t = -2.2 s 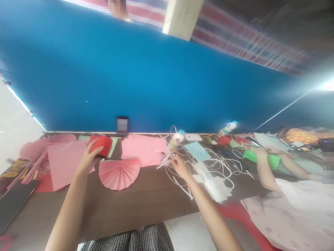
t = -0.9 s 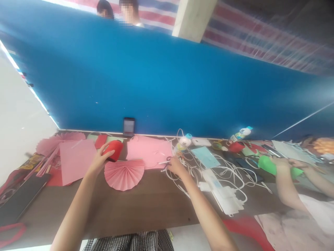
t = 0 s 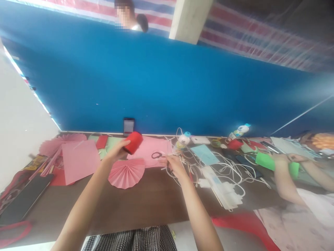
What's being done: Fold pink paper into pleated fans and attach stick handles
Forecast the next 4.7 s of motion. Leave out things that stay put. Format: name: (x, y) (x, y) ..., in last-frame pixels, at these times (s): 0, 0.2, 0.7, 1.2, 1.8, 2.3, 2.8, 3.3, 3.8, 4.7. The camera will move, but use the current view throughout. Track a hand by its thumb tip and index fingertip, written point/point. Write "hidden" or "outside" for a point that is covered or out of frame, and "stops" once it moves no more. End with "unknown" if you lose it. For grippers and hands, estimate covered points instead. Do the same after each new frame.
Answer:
red thread spool: (133, 142) (146, 151) (144, 152) (135, 144) (118, 129) (120, 119) (125, 120) (122, 120) stops
black-handled scissors: (162, 155) (164, 155) (159, 155) (161, 158) (146, 172) (149, 167) (138, 162) (139, 159) (137, 159) (136, 157)
left hand: (132, 141)/(136, 138) (143, 147)/(149, 145) (140, 149)/(148, 146) (136, 145)/(136, 139) (123, 132)/(117, 122) (125, 122)/(121, 113) (129, 122)/(126, 114) (127, 123)/(123, 114) stops
right hand: (165, 155)/(165, 160) (162, 152)/(161, 159) (159, 158)/(157, 155) (157, 158)/(155, 160) (148, 177)/(152, 177) (150, 171)/(155, 169) (140, 164)/(145, 161) (143, 162)/(146, 161) (140, 162)/(144, 161) (139, 161)/(143, 161)

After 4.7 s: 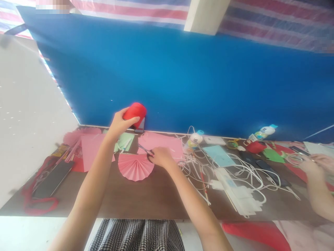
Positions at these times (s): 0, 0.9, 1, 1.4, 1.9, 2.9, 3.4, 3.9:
red thread spool: (135, 114) (148, 101) (149, 100) (150, 98) (148, 97) (130, 108) (139, 128) (127, 131)
black-handled scissors: (147, 152) (156, 152) (155, 152) (150, 150) (149, 149) (178, 151) (158, 140) (169, 149)
left hand: (139, 118)/(137, 109) (149, 108)/(148, 95) (150, 106)/(149, 94) (152, 103)/(150, 92) (151, 102)/(149, 91) (131, 107)/(132, 104) (140, 126)/(141, 123) (121, 126)/(127, 127)
right hand: (150, 156)/(154, 156) (157, 158)/(163, 159) (157, 158)/(163, 158) (151, 156)/(158, 156) (151, 153)/(155, 154) (176, 151)/(181, 153) (153, 138)/(149, 138) (160, 151)/(162, 151)

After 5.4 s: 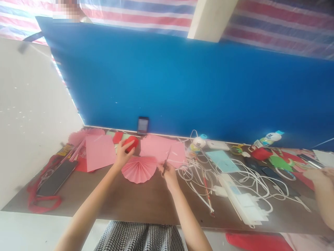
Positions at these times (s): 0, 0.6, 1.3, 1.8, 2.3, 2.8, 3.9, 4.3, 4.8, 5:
red thread spool: (130, 145) (138, 133) (140, 135) (140, 135) (136, 135) (137, 138) (137, 138) (136, 138) (127, 134) (113, 134)
black-handled scissors: (165, 162) (159, 171) (145, 164) (140, 163) (142, 165) (145, 160) (148, 158) (148, 157) (156, 159) (167, 167)
left hand: (133, 148)/(133, 140) (139, 141)/(144, 136) (142, 143)/(145, 137) (142, 144)/(146, 137) (139, 141)/(140, 135) (139, 145)/(141, 139) (139, 145)/(141, 140) (139, 145)/(141, 139) (131, 140)/(131, 134) (117, 138)/(117, 135)
right hand: (158, 165)/(159, 164) (164, 169)/(157, 186) (150, 160)/(135, 172) (144, 157)/(131, 168) (144, 161)/(132, 175) (146, 157)/(135, 167) (151, 155)/(140, 166) (152, 155)/(143, 166) (158, 156)/(147, 166) (164, 168)/(166, 170)

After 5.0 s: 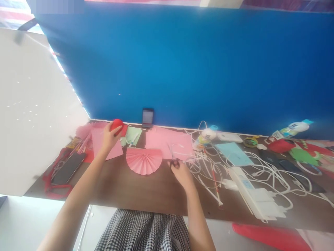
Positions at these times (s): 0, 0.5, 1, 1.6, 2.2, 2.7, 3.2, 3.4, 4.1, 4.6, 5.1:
red thread spool: (117, 128) (114, 130) stops
black-handled scissors: (174, 160) (189, 173) stops
pink pleated paper fan: (144, 160) (144, 160) (144, 160) (144, 160) (146, 161) (145, 164) (147, 153) (150, 143) (152, 138) stops
left hand: (121, 132)/(122, 128) (119, 133)/(119, 130) (123, 164)/(125, 159) (135, 166)/(138, 168) (141, 154)/(144, 150) (144, 159)/(146, 158) (144, 148)/(145, 148) (145, 142)/(147, 141) (151, 143)/(153, 143) stops
right hand: (170, 161)/(172, 163) (191, 174)/(192, 176) (162, 167)/(161, 168) (139, 164)/(136, 164) (158, 161)/(158, 164) (158, 163)/(158, 164) (172, 149)/(171, 151) (165, 148)/(163, 147) (158, 149)/(156, 148) stops

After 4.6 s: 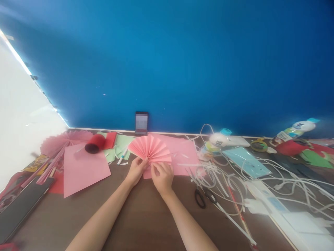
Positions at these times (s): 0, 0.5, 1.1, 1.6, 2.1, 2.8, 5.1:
pink pleated paper fan: (150, 149) (150, 150) (150, 150) (150, 149) (150, 149) (151, 151) (165, 169)
left hand: (148, 158)/(151, 155) (149, 159)/(150, 158) (149, 159)/(150, 158) (148, 159)/(149, 158) (149, 159)/(149, 159) (150, 161)/(151, 160) (152, 168)/(154, 162)

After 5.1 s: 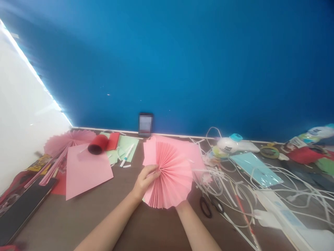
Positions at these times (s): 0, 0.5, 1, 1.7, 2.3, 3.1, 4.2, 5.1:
pink pleated paper fan: (169, 174) (147, 153) (153, 154) (153, 154) (153, 155) (154, 156) stops
left hand: (156, 174)/(157, 167) (150, 164)/(147, 157) (153, 164)/(149, 157) (153, 165)/(150, 160) (154, 165)/(150, 158) (155, 166)/(151, 159) (155, 167)/(153, 161) (157, 167)/(155, 163)

